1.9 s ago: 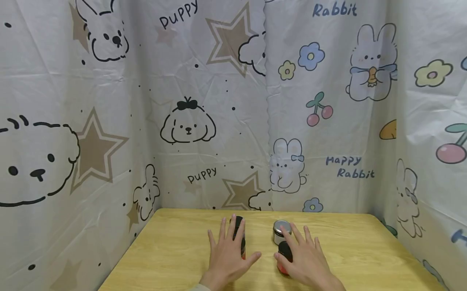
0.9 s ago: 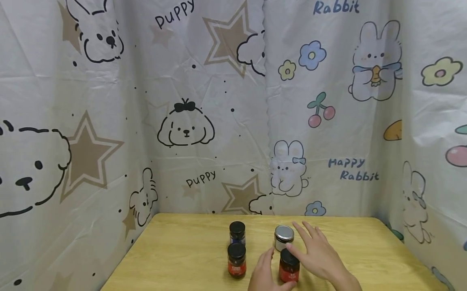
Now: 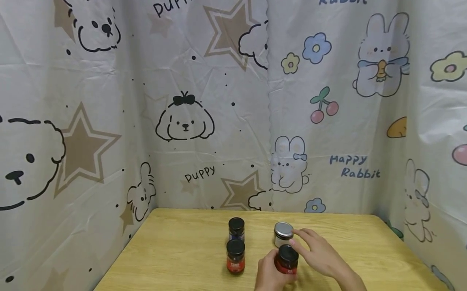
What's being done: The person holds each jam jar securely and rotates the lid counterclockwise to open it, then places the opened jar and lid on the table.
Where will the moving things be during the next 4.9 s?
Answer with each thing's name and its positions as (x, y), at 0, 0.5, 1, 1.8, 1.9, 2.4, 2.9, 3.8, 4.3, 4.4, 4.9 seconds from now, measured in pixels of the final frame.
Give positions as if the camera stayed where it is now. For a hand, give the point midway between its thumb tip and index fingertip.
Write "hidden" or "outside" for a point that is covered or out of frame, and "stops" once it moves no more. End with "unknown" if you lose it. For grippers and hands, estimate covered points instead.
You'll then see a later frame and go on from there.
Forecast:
jam jar with pink label: (286, 264) (287, 264) (287, 256) (263, 229) (262, 228) (265, 226) (262, 227) stops
black jar lid with white inside: (288, 252) (289, 252) (296, 248) (276, 221) (275, 220) (282, 222) (278, 224) stops
left hand: (290, 261) (291, 260) (291, 254) (269, 227) (267, 226) (268, 224) (268, 225) (265, 226) stops
right hand: (287, 233) (296, 227) (307, 216) (281, 214) (277, 212) (278, 211) (272, 214) (270, 216) stops

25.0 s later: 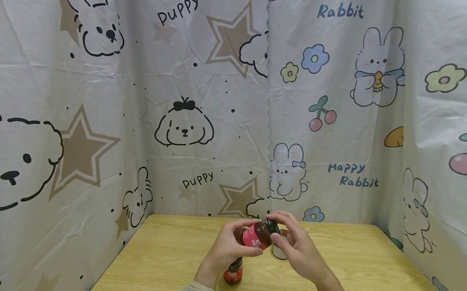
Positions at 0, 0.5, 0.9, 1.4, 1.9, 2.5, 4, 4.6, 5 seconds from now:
black jar lid with white inside: (272, 228) (274, 221) (277, 222) (276, 222) (275, 223) (274, 225) (274, 230) (277, 231) (281, 232)
right hand: (267, 224) (272, 216) (273, 216) (275, 215) (277, 218) (275, 225) (267, 224) (269, 225) (271, 225)

